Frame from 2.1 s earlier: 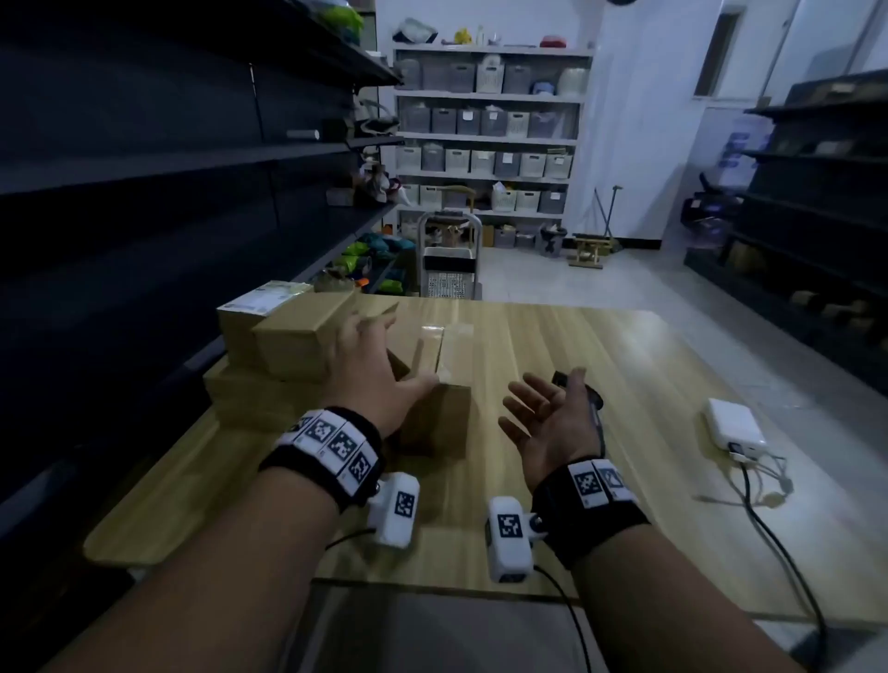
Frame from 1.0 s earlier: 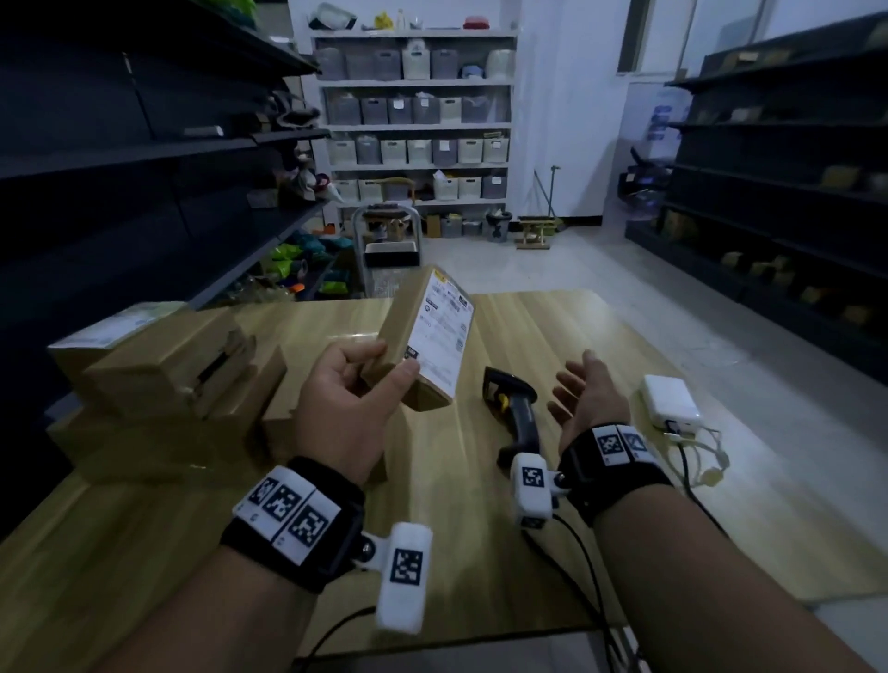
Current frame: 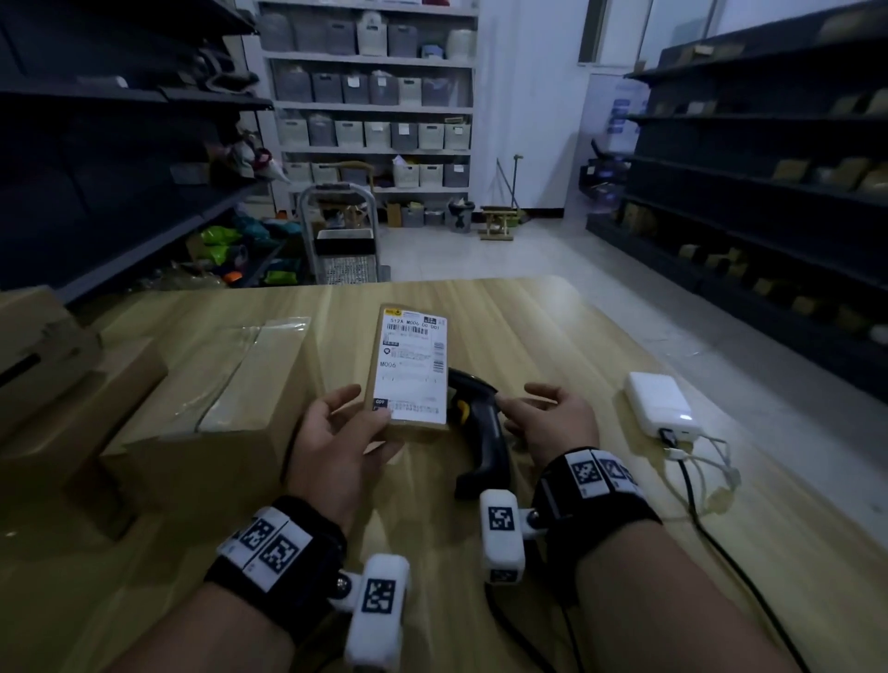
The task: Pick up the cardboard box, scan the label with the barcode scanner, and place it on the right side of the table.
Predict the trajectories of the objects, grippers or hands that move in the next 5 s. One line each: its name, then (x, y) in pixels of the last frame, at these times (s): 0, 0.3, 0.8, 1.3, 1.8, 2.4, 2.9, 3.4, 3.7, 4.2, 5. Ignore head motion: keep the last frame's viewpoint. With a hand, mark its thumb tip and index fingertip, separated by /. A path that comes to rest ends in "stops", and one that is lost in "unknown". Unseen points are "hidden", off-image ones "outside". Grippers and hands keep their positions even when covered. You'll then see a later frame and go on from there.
small cardboard box with white label: (409, 370) (400, 369) (395, 371) (388, 369) stops
black handheld barcode scanner: (480, 432) (472, 430) (500, 402) (504, 387) (485, 411) (491, 409) (489, 412) (487, 413) (487, 412) (487, 412) (489, 405)
left hand: (387, 413)/(361, 394) (383, 421)/(369, 395) (381, 424)/(382, 398) (382, 421)/(367, 392) (386, 420)/(360, 391) (393, 422)/(364, 386) stops
right hand: (495, 396)/(521, 390) (471, 408)/(507, 395) (488, 398)/(506, 385) (501, 377)/(472, 370) (485, 387)/(478, 406) (488, 387)/(485, 400) (487, 388)/(485, 405) (486, 389)/(484, 405) (487, 387)/(484, 404) (486, 387)/(483, 403) (498, 366)/(471, 384)

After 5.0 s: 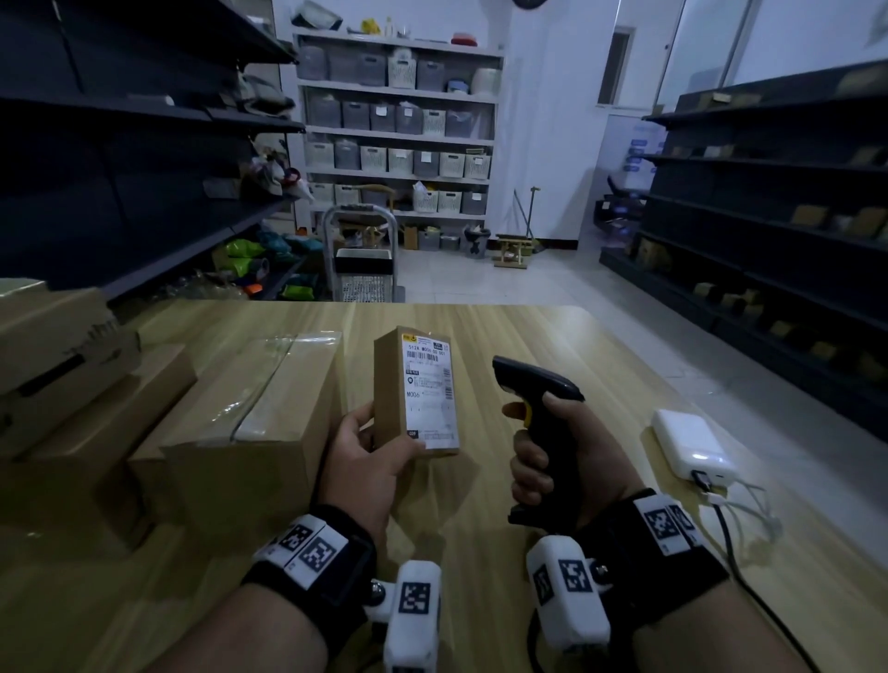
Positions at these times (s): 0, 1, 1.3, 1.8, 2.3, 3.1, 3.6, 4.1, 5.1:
small cardboard box with white label: (418, 391) (420, 393) (422, 391) (421, 391) (421, 392) (418, 394) (418, 394) (419, 394) (408, 408)
left hand: (430, 446)/(391, 404) (434, 448)/(392, 408) (432, 452)/(390, 406) (432, 449)/(389, 403) (432, 451)/(389, 404) (428, 458)/(392, 410) (426, 455)/(391, 407) (427, 456)/(392, 408) (409, 420)/(405, 408)
right hand: (537, 396)/(505, 413) (527, 401)/(512, 422) (516, 409)/(517, 430) (517, 411)/(517, 434) (518, 409)/(517, 435) (522, 405)/(518, 430) (517, 409)/(512, 431) stops

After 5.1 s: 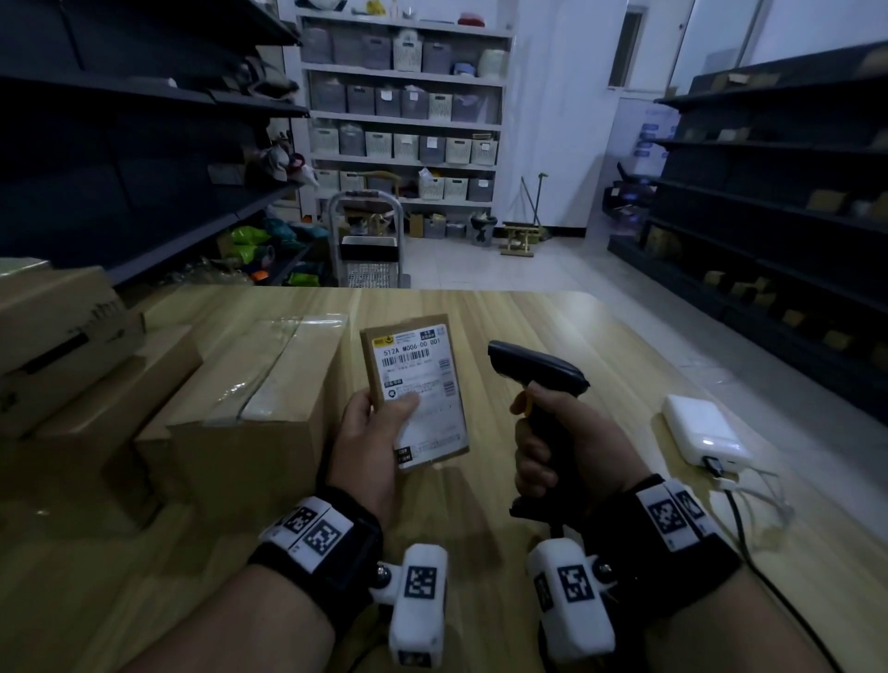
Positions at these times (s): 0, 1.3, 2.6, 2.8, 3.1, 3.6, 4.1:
small cardboard box with white label: (415, 391) (433, 389) (434, 385) (434, 395) (454, 408) (453, 426) (443, 425)
black handheld barcode scanner: (548, 427) (547, 430) (535, 436) (554, 437) (605, 455) (634, 455) (628, 455)
left hand: (416, 404)/(411, 392) (436, 419)/(410, 399) (419, 401)/(400, 389) (414, 391)/(401, 382) (430, 406)/(415, 395) (421, 385)/(430, 399) (406, 386)/(425, 401)
right hand: (526, 387)/(517, 410) (525, 388)/(519, 412) (504, 400)/(512, 430) (511, 409)/(515, 421) (547, 444)/(575, 466) (562, 441)/(625, 473) (557, 441)/(576, 456)

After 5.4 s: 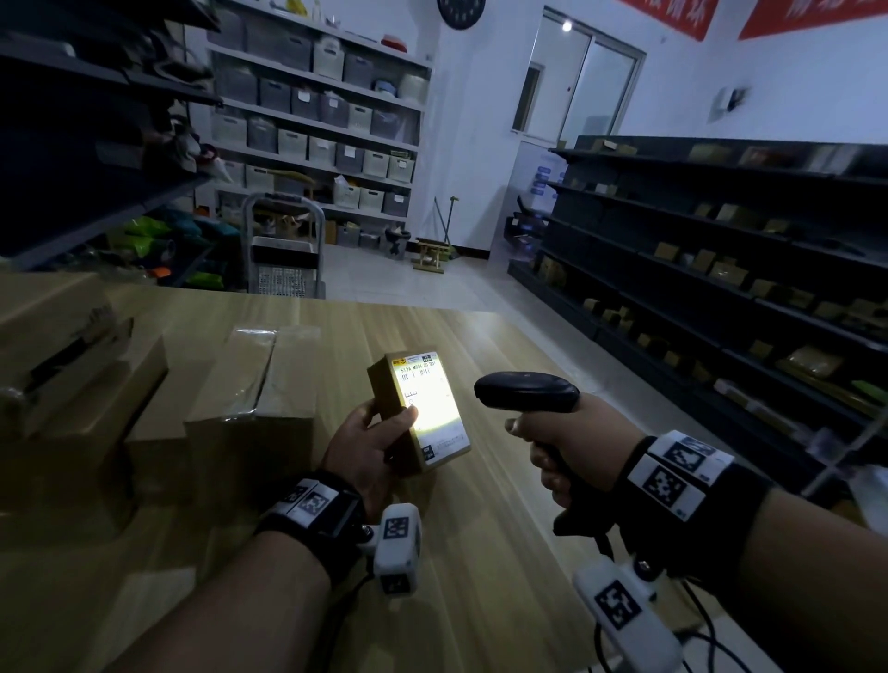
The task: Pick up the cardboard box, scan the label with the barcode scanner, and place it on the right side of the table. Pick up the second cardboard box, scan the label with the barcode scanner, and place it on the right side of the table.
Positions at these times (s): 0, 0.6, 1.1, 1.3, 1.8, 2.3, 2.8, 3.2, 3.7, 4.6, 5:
small cardboard box with white label: (419, 411) (414, 409) (413, 404) (414, 404) (415, 405) (420, 410) (432, 416) (478, 403) (489, 404) stops
black handheld barcode scanner: (552, 443) (556, 440) (553, 437) (552, 441) (552, 446) (568, 466) (562, 461) (564, 462) (563, 461) (564, 472) (565, 473)
left hand: (411, 408)/(402, 394) (399, 413)/(401, 398) (398, 406)/(404, 404) (395, 406)/(404, 404) (399, 406)/(403, 406) (402, 404)/(409, 407) (414, 411)/(412, 417) (474, 388)/(462, 407) (483, 391)/(470, 412) (409, 330)/(391, 332) (346, 380)/(310, 373)
right hand: (510, 427)/(513, 435) (517, 419)/(512, 420) (507, 421)/(520, 432) (507, 423)/(520, 436) (524, 402)/(504, 427) (571, 420)/(533, 430) (575, 417)/(534, 424) (580, 416)/(540, 428) (575, 416)/(542, 431) (577, 425)/(545, 444) (576, 428)/(546, 444)

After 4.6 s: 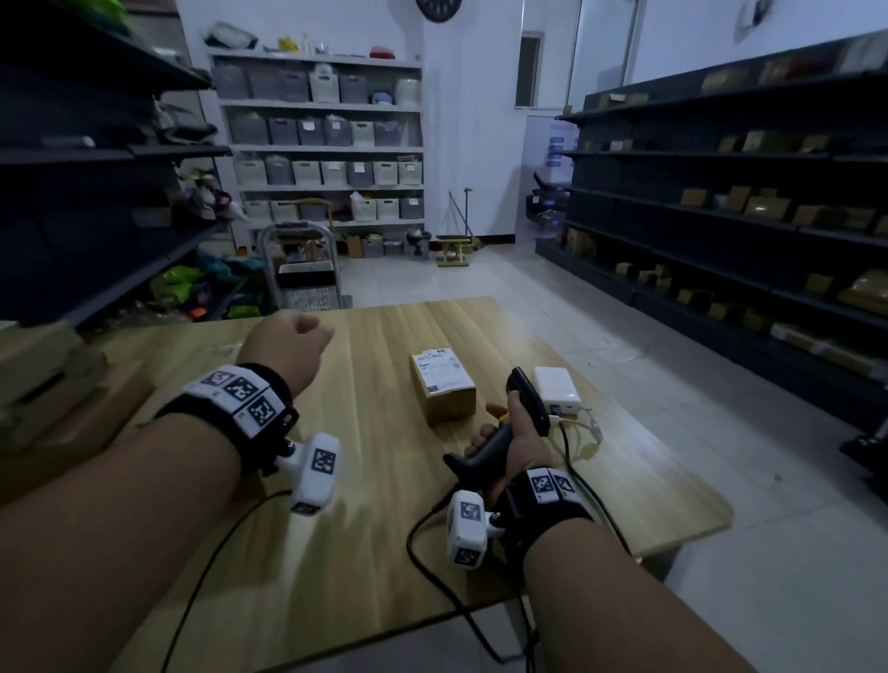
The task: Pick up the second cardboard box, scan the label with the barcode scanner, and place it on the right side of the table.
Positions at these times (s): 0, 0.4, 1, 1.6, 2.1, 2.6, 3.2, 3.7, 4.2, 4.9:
black handheld barcode scanner: (501, 433) (502, 433) (500, 432) (502, 430) (503, 427) (499, 427) (475, 432) (437, 396) (431, 383) (437, 369)
larger taped cardboard box: (216, 412) (216, 412) (250, 371) (276, 382) (337, 403) (362, 367) (354, 388) (354, 378) (346, 399) (355, 385)
left hand: (328, 325)/(320, 329) (292, 377)/(266, 376) (281, 381)/(275, 372) (311, 384)/(292, 351) (368, 401)/(329, 363) (339, 336)/(329, 350) (303, 375)/(338, 388) (309, 390)/(303, 358) (309, 387)/(324, 380) (320, 386)/(316, 380)
right hand: (506, 388)/(484, 410) (507, 390)/(485, 410) (507, 390)/(485, 408) (506, 389)/(485, 407) (507, 385)/(486, 403) (502, 384)/(476, 397) (476, 394)/(453, 404) (431, 363)/(410, 370) (406, 355)/(403, 364) (408, 345)/(413, 352)

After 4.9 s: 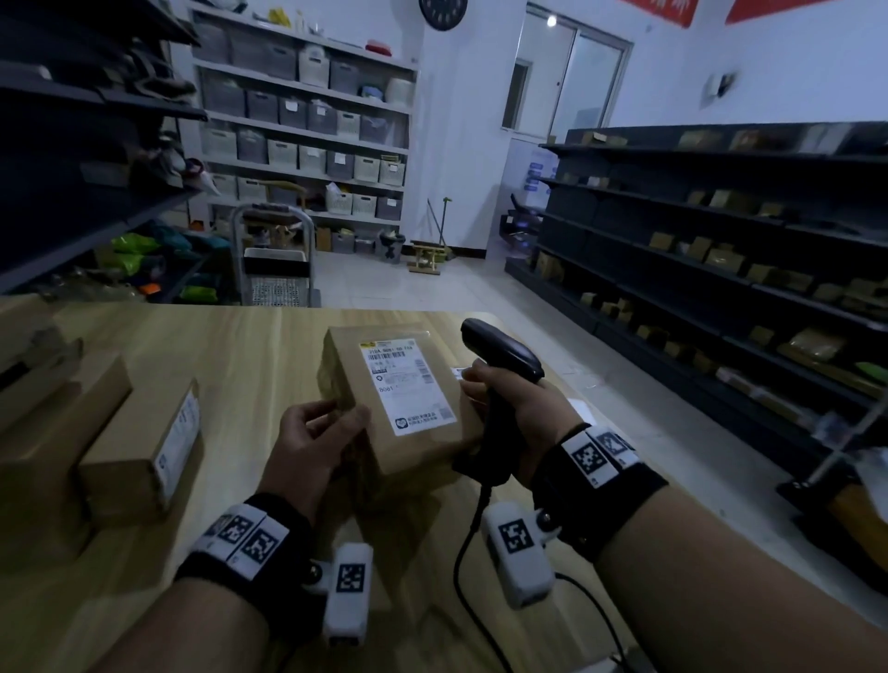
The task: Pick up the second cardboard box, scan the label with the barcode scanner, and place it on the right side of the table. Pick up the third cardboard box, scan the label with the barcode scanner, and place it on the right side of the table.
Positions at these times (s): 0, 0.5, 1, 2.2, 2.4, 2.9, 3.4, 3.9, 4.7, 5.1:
black handheld barcode scanner: (499, 401) (499, 394) (514, 401) (522, 408) (529, 426) (527, 467) stops
larger taped cardboard box: (398, 409) (386, 400) (390, 399) (383, 399) (378, 401) (387, 404) (410, 412) (419, 408) stops
left hand: (373, 412)/(339, 396) (358, 411)/(322, 384) (359, 407)/(324, 378) (356, 408)/(318, 385) (351, 408)/(320, 389) (344, 394)/(343, 386) (398, 445)/(374, 396) (390, 438)/(367, 390) (290, 396)/(256, 367) (236, 447)/(207, 411)
right hand: (472, 371)/(467, 377) (457, 369)/(469, 386) (464, 380)/(485, 395) (474, 370)/(486, 393) (503, 384)/(487, 408) (527, 420)/(489, 437) (536, 417)/(500, 436) stops

